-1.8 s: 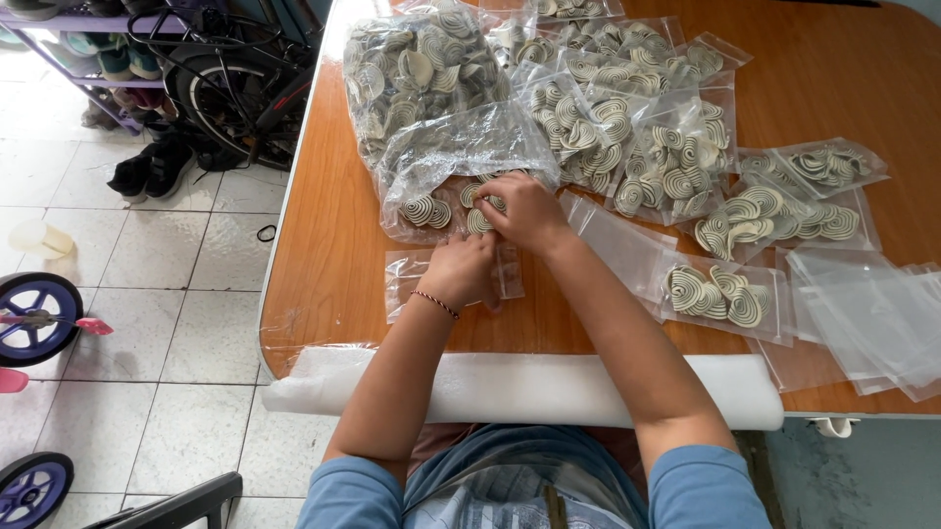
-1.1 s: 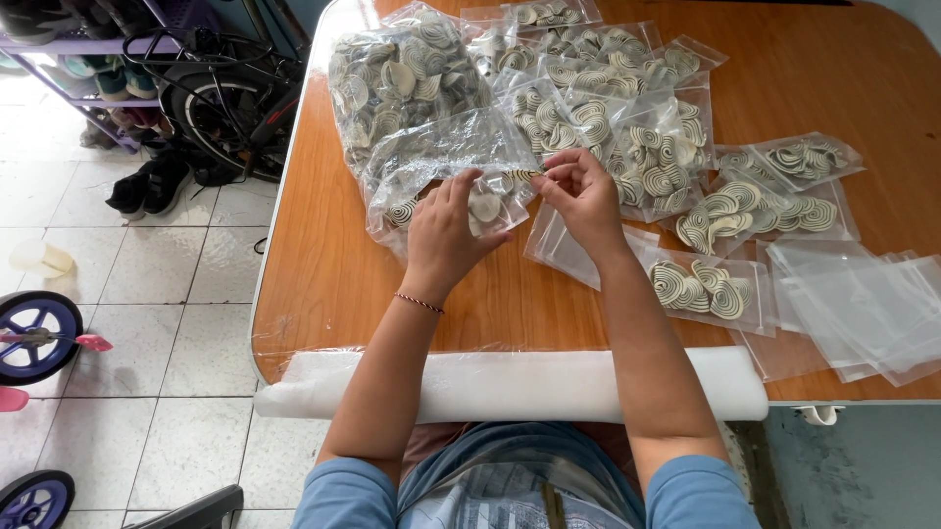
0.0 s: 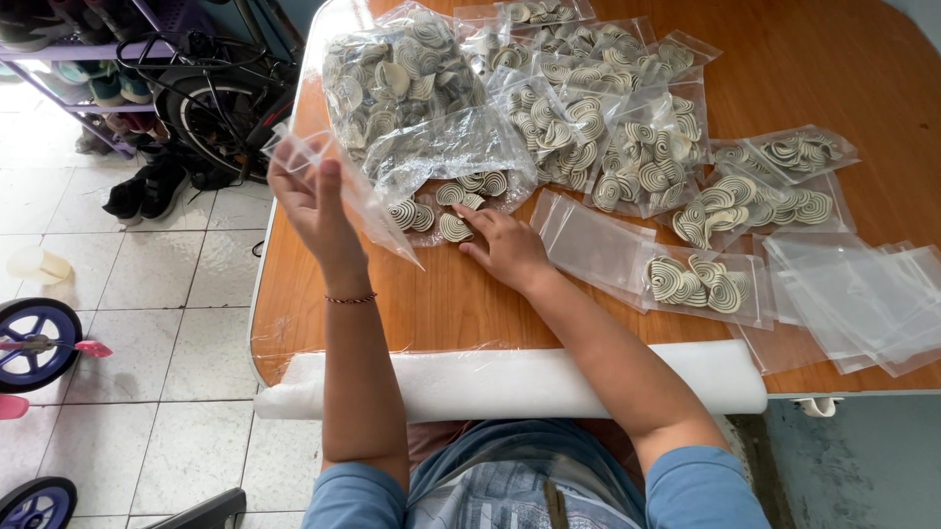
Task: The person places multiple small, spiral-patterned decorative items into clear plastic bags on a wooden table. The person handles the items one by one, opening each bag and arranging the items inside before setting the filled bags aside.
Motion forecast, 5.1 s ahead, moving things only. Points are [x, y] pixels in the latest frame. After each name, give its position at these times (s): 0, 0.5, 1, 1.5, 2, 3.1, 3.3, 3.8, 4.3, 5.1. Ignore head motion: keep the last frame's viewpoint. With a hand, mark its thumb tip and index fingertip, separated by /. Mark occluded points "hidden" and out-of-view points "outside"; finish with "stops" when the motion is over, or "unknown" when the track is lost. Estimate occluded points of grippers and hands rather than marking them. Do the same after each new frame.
small clear plastic bag: [347, 191] [344, 194] [356, 197] [357, 194] [362, 197] [367, 194] [370, 195] [372, 194] [392, 203] [479, 216]
left hand: [331, 160]/[293, 145] [323, 154]/[297, 142] [336, 156]/[314, 140] [337, 155]/[315, 139] [345, 155]/[323, 138] [353, 155]/[329, 136] [357, 154]/[334, 135] [361, 154]/[335, 134] [385, 166]/[360, 144] [533, 234]/[492, 174]
right hand: [462, 246]/[455, 205] [468, 233]/[460, 224] [461, 233]/[457, 219] [432, 199]/[430, 195] [421, 197]/[433, 203] [432, 206]/[423, 187] [421, 200]/[425, 194] [424, 196]/[426, 207] [429, 214]/[431, 212] [606, 173]/[598, 158]

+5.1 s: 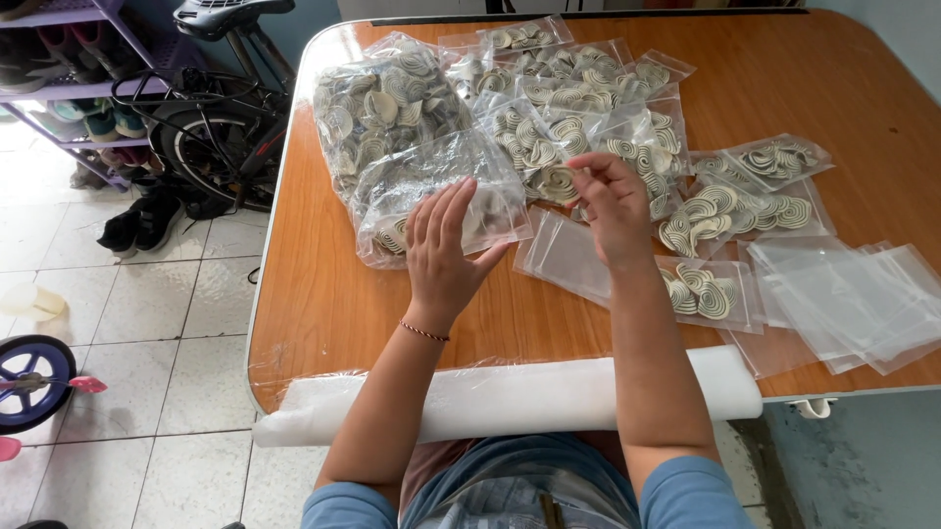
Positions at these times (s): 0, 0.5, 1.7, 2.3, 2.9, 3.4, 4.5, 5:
small clear plastic bag: [463, 225] [448, 218] [454, 223] [432, 227] [423, 238] [428, 234] [482, 275] [473, 237]
spiral-patterned chip: [579, 210] [501, 207] [462, 225] hidden hidden [381, 263] [450, 303] [465, 282]
spiral-patterned chip: hidden hidden hidden hidden [478, 218] [488, 197] [506, 236] [472, 195]
left hand: [516, 240]/[473, 184] [512, 237]/[474, 179] [511, 239]/[459, 165] [466, 213]/[389, 154] [464, 229]/[401, 156] [474, 249]/[447, 164] [502, 270]/[488, 206] [485, 221]/[458, 214]
right hand: [581, 179]/[573, 166] [513, 208]/[523, 184] [528, 185]/[520, 187] [457, 253]/[454, 225] [481, 220]/[477, 213] [504, 192]/[502, 181] [511, 227]/[507, 218] [528, 194]/[521, 163]

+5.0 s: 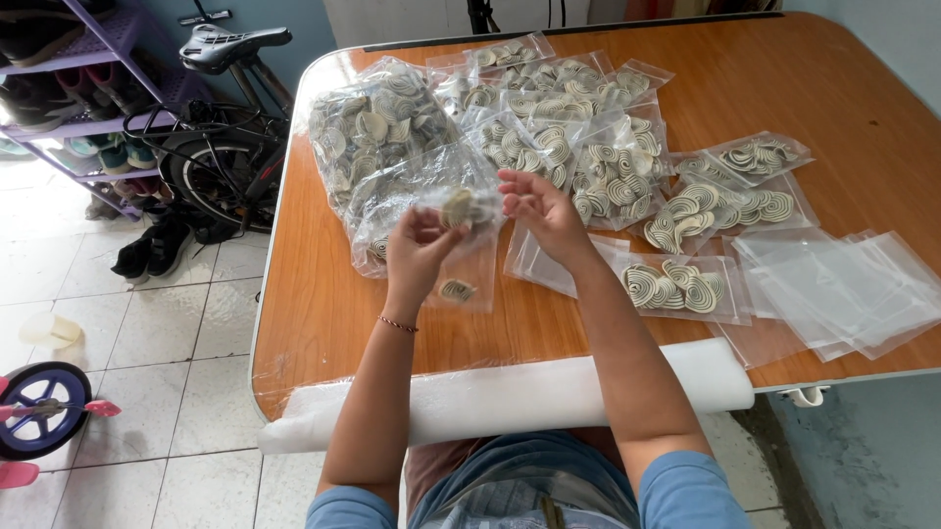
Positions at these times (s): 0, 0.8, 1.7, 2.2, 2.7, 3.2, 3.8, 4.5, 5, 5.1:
small clear plastic bag: [462, 247] [445, 231] [457, 208] [436, 200] [449, 206] [463, 188] [443, 193] [378, 184] [393, 190] [390, 190]
spiral-patterned chip: [456, 291] [471, 265] [469, 258] [459, 250] [463, 258] [472, 243] [459, 244] [403, 247] stops
spiral-patterned chip: [459, 207] [442, 231] [445, 228] [424, 221] [450, 235] [455, 218] [435, 223] [385, 221] stops
left hand: [473, 231]/[447, 226] [435, 209]/[420, 196] [468, 238]/[458, 215] [455, 227]/[435, 198] [441, 214]/[449, 205] [453, 250]/[446, 197] [456, 224]/[454, 211] [404, 217]/[386, 194] [412, 224]/[396, 194] [410, 223]/[396, 195]
right hand: [510, 204]/[503, 175] [465, 239]/[453, 231] [466, 244]/[464, 231] [474, 232]/[469, 226] [467, 238]/[465, 229] [475, 218]/[475, 213] [472, 230]/[464, 222] [467, 250]/[463, 240] [463, 259]/[457, 242] [461, 261]/[455, 240]

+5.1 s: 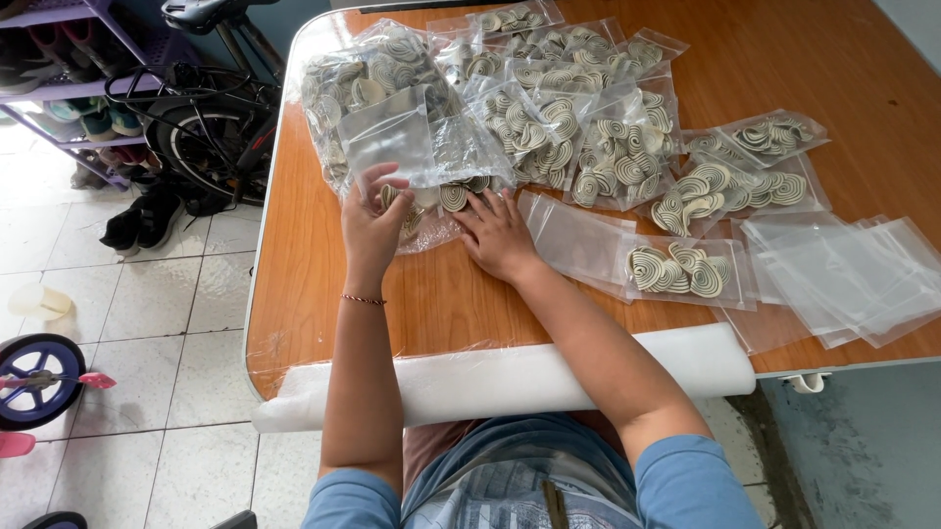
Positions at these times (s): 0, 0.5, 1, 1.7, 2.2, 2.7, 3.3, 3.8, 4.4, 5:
small clear plastic bag: [390, 162] [394, 160] [407, 168] [443, 186] [463, 221] [462, 220] [462, 219] [463, 223] [464, 223] [468, 242]
spiral-patterned chip: [407, 225] [412, 222] [415, 224] hidden hidden hidden hidden hidden hidden [438, 271]
spiral-patterned chip: [388, 198] [394, 198] [399, 201] [411, 216] [431, 232] [428, 230] [429, 231] [432, 233] [432, 235] [440, 242]
spiral-patterned chip: hidden hidden hidden [499, 184] [513, 163] [510, 171] [495, 189] [494, 196] [479, 207] [480, 228]
left hand: [411, 198]/[397, 168] [414, 198]/[400, 168] [420, 205]/[409, 175] [428, 228]/[439, 199] [442, 251]/[459, 220] [440, 247]/[455, 219] [441, 249]/[464, 215] [446, 253]/[463, 226] [453, 250]/[465, 220] [463, 252]/[468, 228]
right hand: [463, 238]/[456, 217] [454, 241]/[444, 208] [451, 224]/[450, 204] [500, 184]/[498, 158] [535, 161]/[531, 148] [532, 167]/[523, 160] [511, 181]/[500, 174] [513, 184]/[512, 180] [501, 198]/[508, 197] [500, 206]/[486, 205]

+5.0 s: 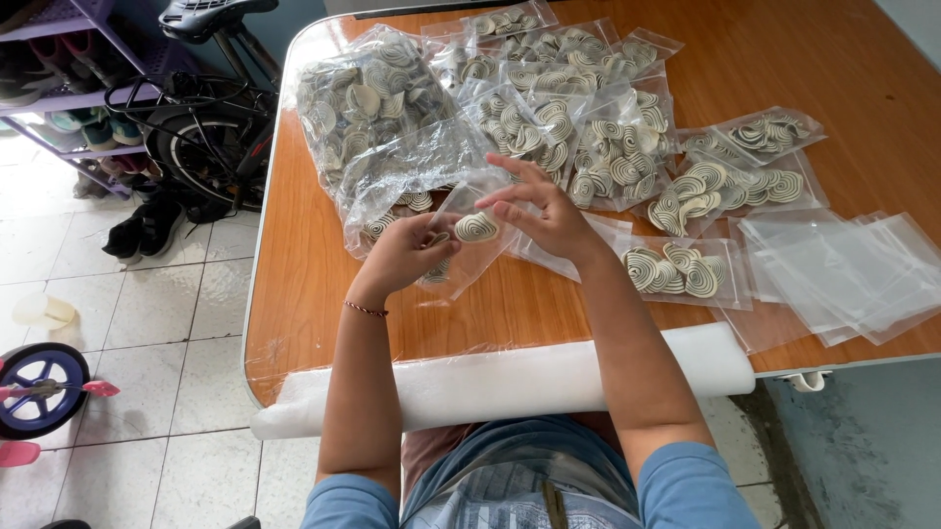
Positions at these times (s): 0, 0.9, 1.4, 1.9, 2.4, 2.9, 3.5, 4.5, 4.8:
small clear plastic bag: [463, 242] [459, 237] [463, 218] [472, 229] [463, 210] [472, 213] [480, 215] [479, 188] [489, 201]
spiral-patterned chip: [434, 272] [430, 268] [445, 262] [447, 268] [445, 255] [455, 256] [452, 257] [463, 240] [470, 251]
spiral-patterned chip: [435, 242] [440, 250] [445, 233] [441, 242] [444, 238] [455, 240] [457, 244] [463, 227] [461, 224]
spiral-patterned chip: [475, 228] [471, 234] [467, 217] [470, 232] [466, 221] [472, 226] [478, 233] [473, 209] [478, 225]
left hand: [459, 252]/[463, 228] [459, 227]/[462, 216] [467, 247]/[453, 195] [467, 253]/[466, 208] [458, 212]/[457, 198] [461, 222]/[462, 180] [471, 227]/[457, 187] [470, 218]/[467, 198] [485, 231]/[472, 209]
right hand: [494, 206]/[481, 205] [482, 214]/[476, 193] [472, 211]/[473, 187] [469, 215]/[469, 203] [468, 216]/[472, 193] [473, 214]/[471, 187] [466, 213]/[465, 193] [478, 197]/[479, 180] [475, 206]/[474, 194]

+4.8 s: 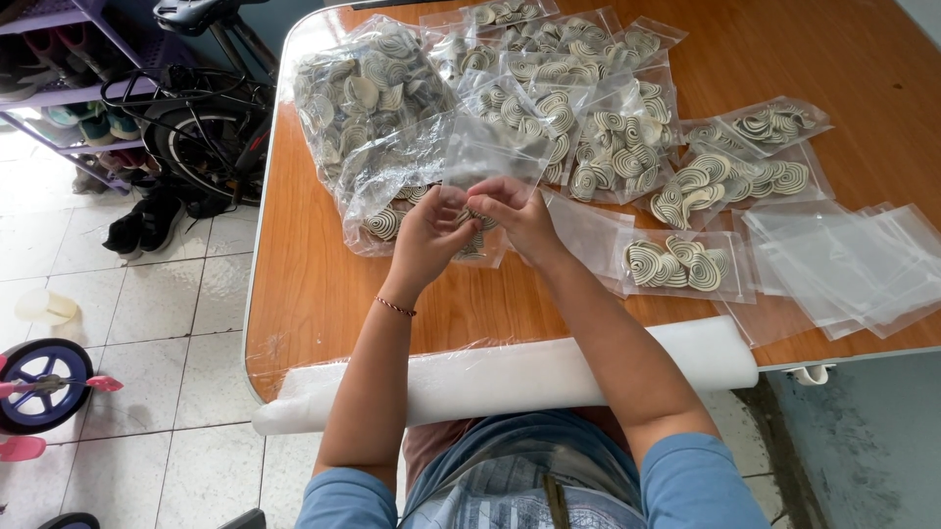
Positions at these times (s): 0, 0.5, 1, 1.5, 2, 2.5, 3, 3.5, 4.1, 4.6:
small clear plastic bag: [488, 194] [453, 170] [391, 159] [411, 172] [438, 195] [470, 219] [464, 221] [463, 219] [461, 212] [465, 211]
spiral-patterned chip: [469, 245] [459, 224] [409, 223] [415, 229] [426, 241] [439, 254] [437, 253] [438, 249] stops
spiral-patterned chip: [460, 218] [456, 213] [418, 203] [422, 215] [428, 230] hidden hidden hidden hidden hidden
spiral-patterned chip: [478, 219] [459, 191] [412, 176] [427, 194] [438, 217] [457, 238] [453, 236] [454, 233] stops
spiral-patterned chip: hidden hidden [469, 186] [469, 186] [483, 192] [517, 156] [504, 170] [503, 173] [498, 178] [493, 177]
left hand: [484, 225]/[472, 202] [459, 198]/[447, 180] [401, 187]/[386, 157] [413, 185]/[415, 169] [438, 207]/[437, 181] [455, 235]/[467, 209] [452, 229]/[462, 205] [452, 226]/[463, 201] [451, 224]/[463, 203] [452, 231]/[466, 212]
right hand: [474, 199]/[473, 187] [511, 165]/[494, 160] [475, 205]/[470, 195] [454, 228]/[460, 211] [486, 201]/[483, 178] [522, 164]/[529, 132] [512, 176]/[514, 144] [513, 181]/[515, 156] [510, 184]/[509, 159] [509, 173]/[501, 160]

